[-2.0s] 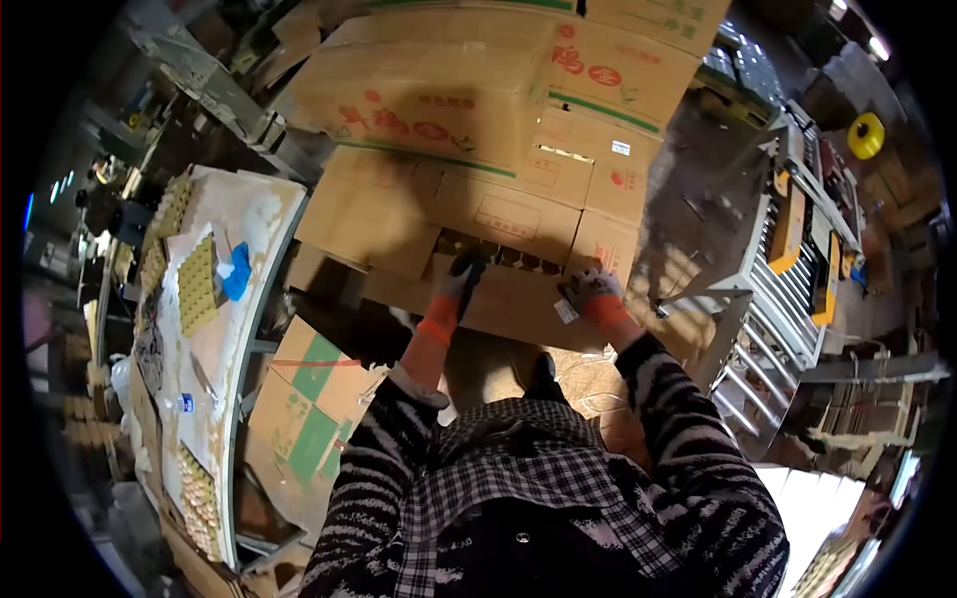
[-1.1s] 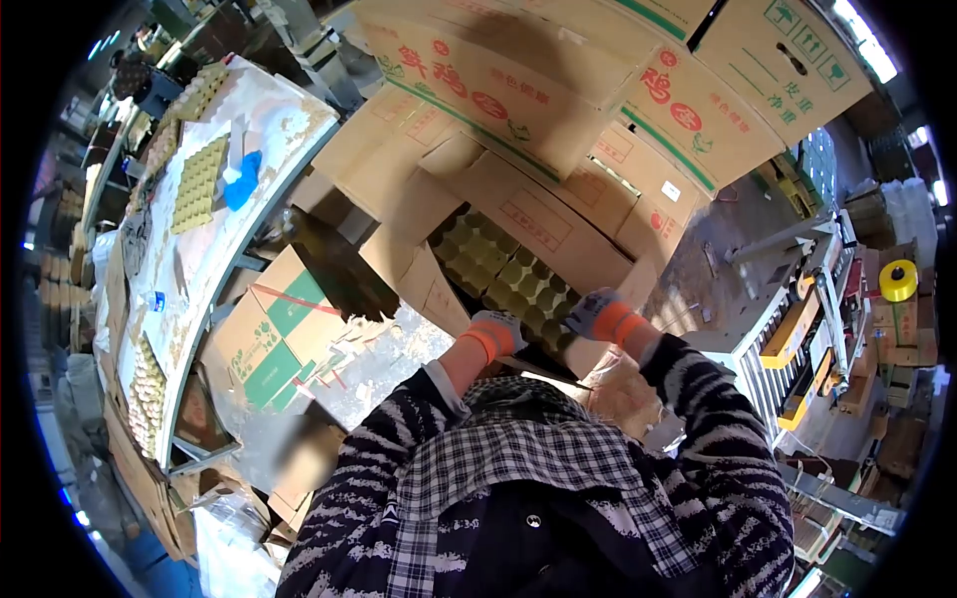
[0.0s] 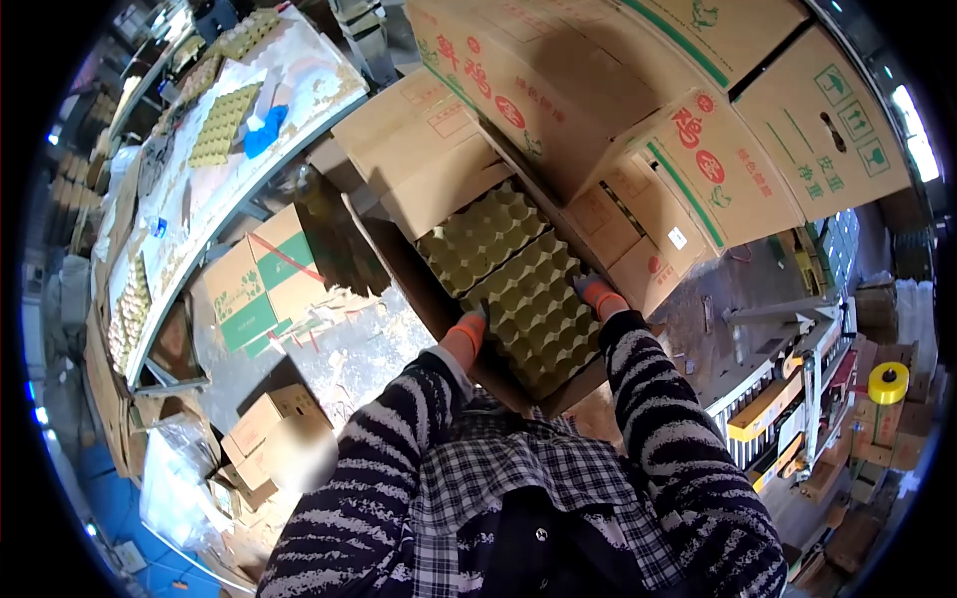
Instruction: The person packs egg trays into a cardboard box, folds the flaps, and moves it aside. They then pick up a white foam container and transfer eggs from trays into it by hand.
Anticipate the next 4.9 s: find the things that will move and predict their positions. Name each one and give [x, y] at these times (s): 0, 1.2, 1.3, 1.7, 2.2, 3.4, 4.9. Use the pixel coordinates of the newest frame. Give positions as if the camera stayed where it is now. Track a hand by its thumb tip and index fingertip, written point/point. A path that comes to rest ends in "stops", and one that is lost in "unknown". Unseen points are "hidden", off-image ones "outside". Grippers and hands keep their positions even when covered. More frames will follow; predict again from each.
cardboard egg box: [505, 287] [512, 288] [510, 292] [481, 301] [476, 312] [495, 277] [491, 260]
left hand: [510, 329]/[499, 318] [482, 320]/[509, 317] [483, 321]/[511, 316] [470, 314]/[501, 308] [461, 318]/[494, 319] unknown
right hand: [564, 278]/[585, 262] [628, 354]/[651, 341] [613, 370]/[612, 369] [570, 397]/[563, 397] [542, 412]/[534, 414] [558, 286]/[563, 285] [617, 244]/[605, 248]

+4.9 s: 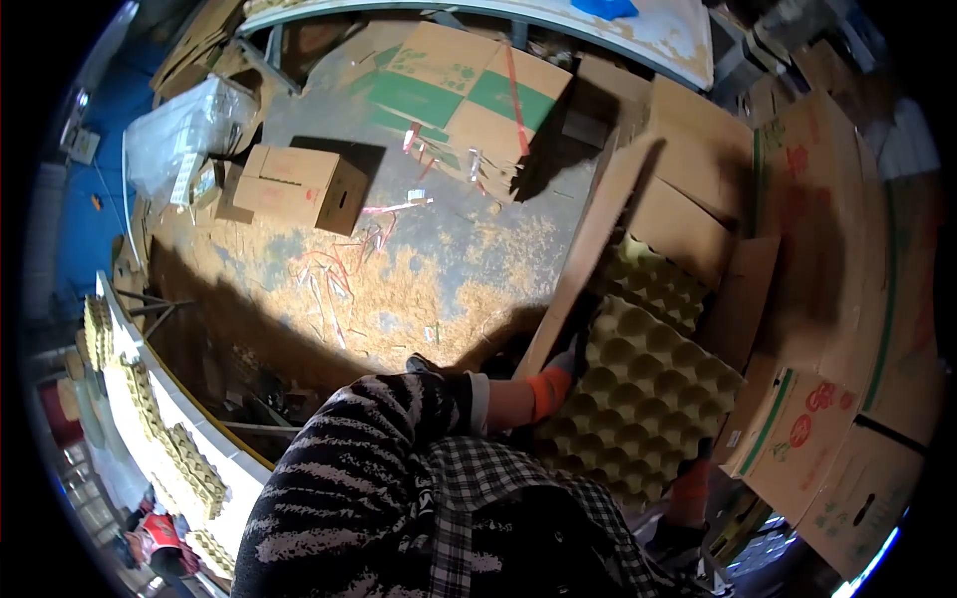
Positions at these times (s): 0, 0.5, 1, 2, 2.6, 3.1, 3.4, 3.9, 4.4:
covered stack of yellow egg trays: [643, 401] [597, 270] [211, 458] [258, 540] stops
left hand: [572, 335]/[599, 341] [436, 268]/[465, 240] [219, 534]/[210, 518] outside outside/[421, 595] outside [118, 442]/[109, 447] [100, 341]/[94, 347] [85, 325]/[81, 333]
right hand: [719, 406]/[706, 394] [683, 313]/[647, 272] [163, 413]/[173, 414] [201, 481]/[205, 476] [219, 424]/[221, 418] [226, 349]/[227, 339] [221, 277]/[228, 265] [180, 255]/[186, 248] [140, 230]/[143, 225]

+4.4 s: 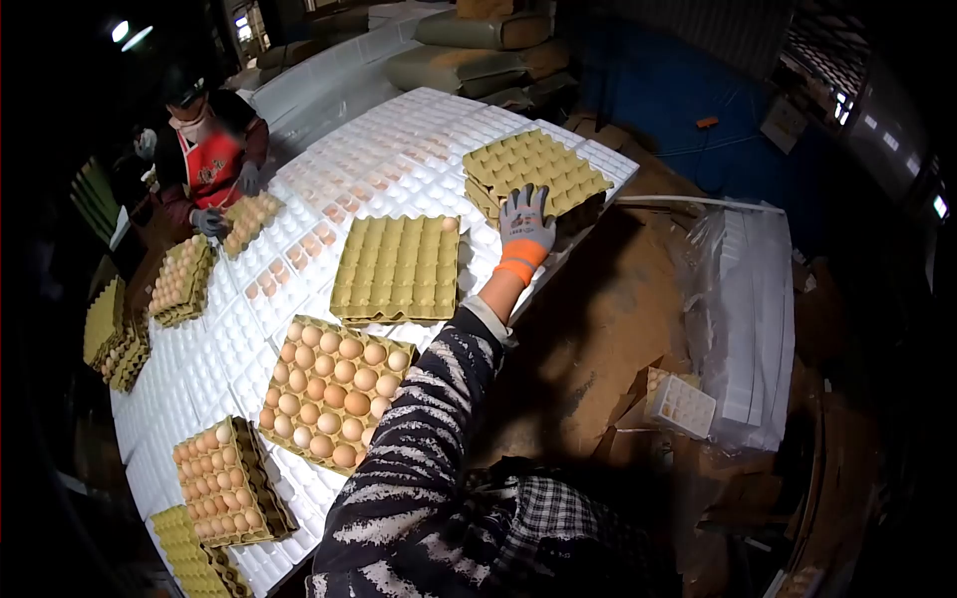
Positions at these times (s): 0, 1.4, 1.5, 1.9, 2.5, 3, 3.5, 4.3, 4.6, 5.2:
empty yellow pulp egg tray: [534, 172] [392, 234] [395, 263] stops
handful of brown eggs: hidden hidden hidden [522, 107] [537, 106] [538, 112] [631, 101] [619, 125] [612, 104] [612, 104]
handful of brown eggs: hidden hidden hidden hidden [505, 209] [493, 198] [598, 180] [583, 187] [594, 178] [592, 182]
left hand: [549, 222]/[536, 191] [504, 309]/[487, 291] [503, 307]/[487, 289] [508, 277]/[494, 255] [511, 214]/[499, 195] [500, 199]/[493, 182] [615, 170]/[605, 153] [592, 172]/[579, 161] [604, 169]/[594, 156] [578, 173]/[565, 164]
right hand: [629, 511]/[637, 493] [459, 229]/[428, 229] [450, 248]/[423, 255] [522, 205]/[507, 189] [529, 197]/[519, 183] [519, 188]/[511, 180] [611, 171]/[608, 163] [595, 178]/[584, 172] [597, 153]/[588, 145] [586, 153]/[576, 147]

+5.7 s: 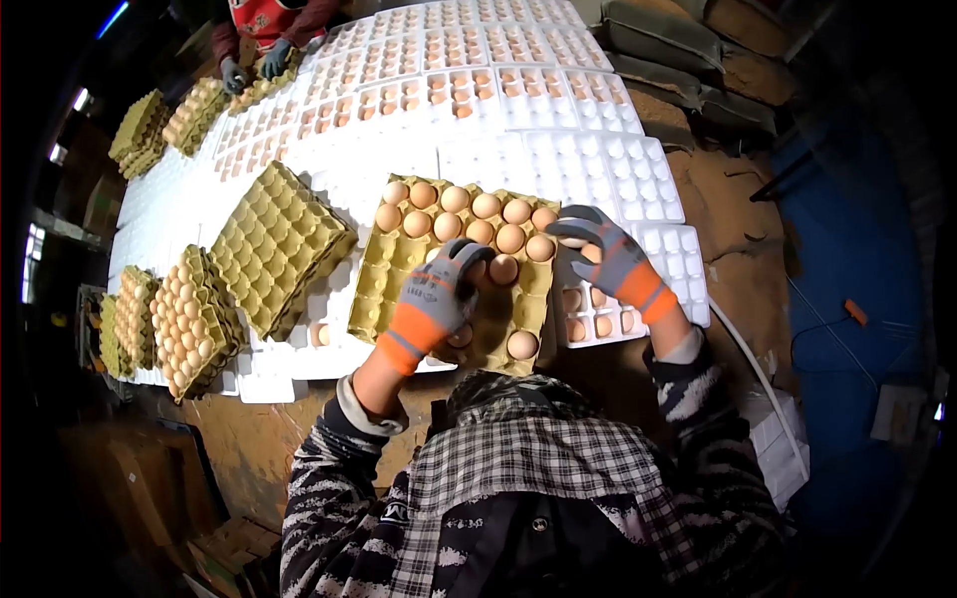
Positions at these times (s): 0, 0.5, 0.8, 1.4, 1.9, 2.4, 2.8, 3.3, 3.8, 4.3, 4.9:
handful of brown eggs: [476, 272] [505, 273] [606, 286] [569, 251] hidden hidden hidden hidden hidden hidden hidden
handful of brown eggs: [583, 248] [625, 241] [626, 264] [605, 241] hidden hidden hidden hidden hidden hidden hidden
handful of brown eggs: hidden hidden hidden [517, 220] [535, 217] [519, 192] [480, 203] [703, 241] [682, 263] [680, 243] hidden
handful of brown eggs: hidden hidden hidden [482, 238] [479, 233] [444, 229] [429, 226] [461, 215] [631, 252] [661, 237] hidden
left hand: [480, 289]/[489, 256] [533, 303]/[534, 265] [625, 303]/[627, 274] [588, 246]/[576, 214] [524, 245]/[509, 226] [485, 227]/[464, 222] [448, 226]/[432, 209] [516, 222]/[497, 202] [656, 260]/[658, 242] [676, 240]/[681, 216] [540, 354]/[510, 328]
right hand: [569, 257]/[553, 231] [624, 258]/[623, 227] [630, 261]/[623, 241] [595, 235]/[583, 218] [548, 225]/[540, 198] [537, 199]/[509, 178] [502, 205]/[476, 190] [707, 234]/[698, 229] [685, 266]/[681, 246] [688, 241]/[687, 224] [599, 253]/[585, 224]

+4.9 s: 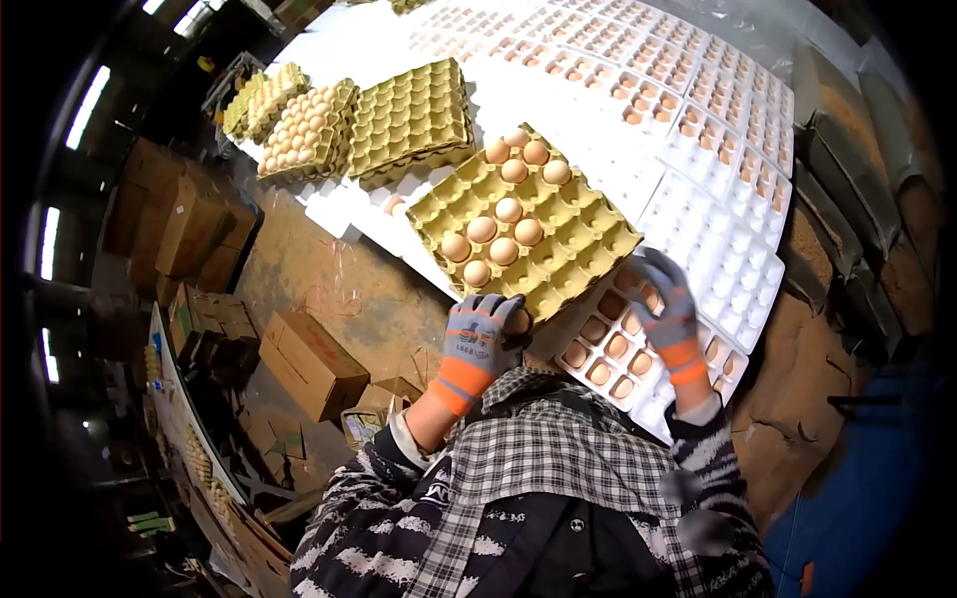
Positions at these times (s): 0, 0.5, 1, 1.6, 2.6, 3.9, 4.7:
yellow pulp tray with about ten eggs: hidden hidden hidden hidden hidden [445, 464] [418, 447]
handful of brown eggs: [516, 320] [473, 263] [457, 241] [594, 380] [668, 393] hidden hidden
handful of brown eggs: [526, 232] [545, 213] [515, 198] [700, 384] [707, 414] hidden hidden
left hand: [521, 340]/[513, 299] [480, 287]/[463, 257] [454, 258]/[443, 230] [589, 401]/[616, 366] [674, 395]/[694, 377] [453, 480]/[455, 475] [430, 494]/[433, 488]
right hand: [637, 303]/[641, 268] [528, 239]/[521, 203] [519, 210]/[507, 193] [696, 385]/[697, 373] [701, 407]/[712, 386] [448, 316]/[433, 294] [423, 435]/[417, 421]

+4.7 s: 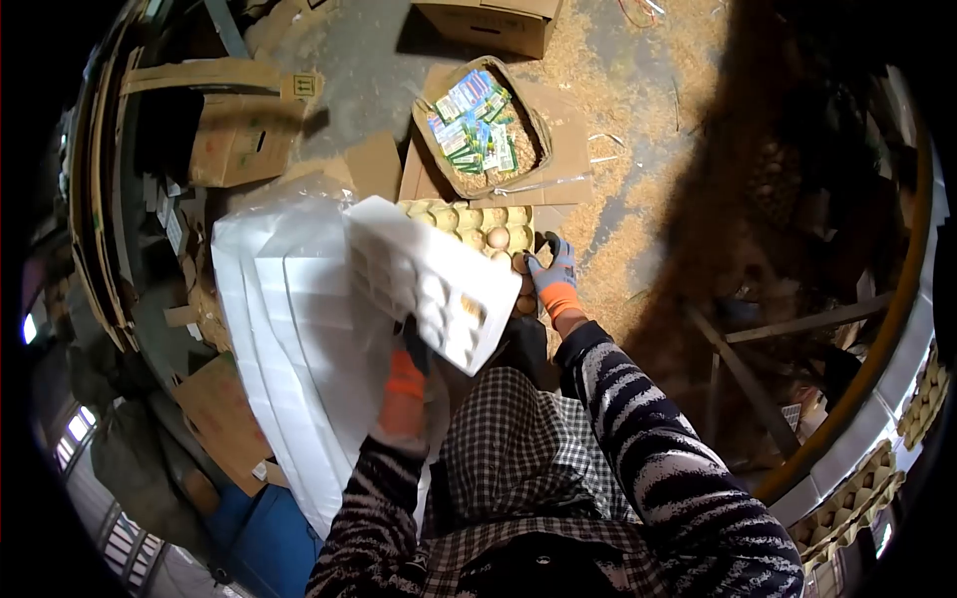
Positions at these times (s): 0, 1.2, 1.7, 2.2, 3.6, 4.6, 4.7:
white foam egg container: [431, 284] [391, 258] [461, 286] [440, 308] hidden hidden hidden
yellow pulp tray with about ten eggs: [486, 239] [521, 305] [686, 350] hidden [892, 496] stops
left hand: [416, 316]/[424, 301] [375, 292]/[378, 282] [430, 304]/[433, 296] [517, 322]/[518, 306] unknown
right hand: [526, 259]/[546, 234] [548, 349]/[550, 330] [692, 426]/[697, 401] outside/[822, 582] [855, 541]/[860, 532] [858, 524]/[871, 511] [857, 524]/[867, 512]

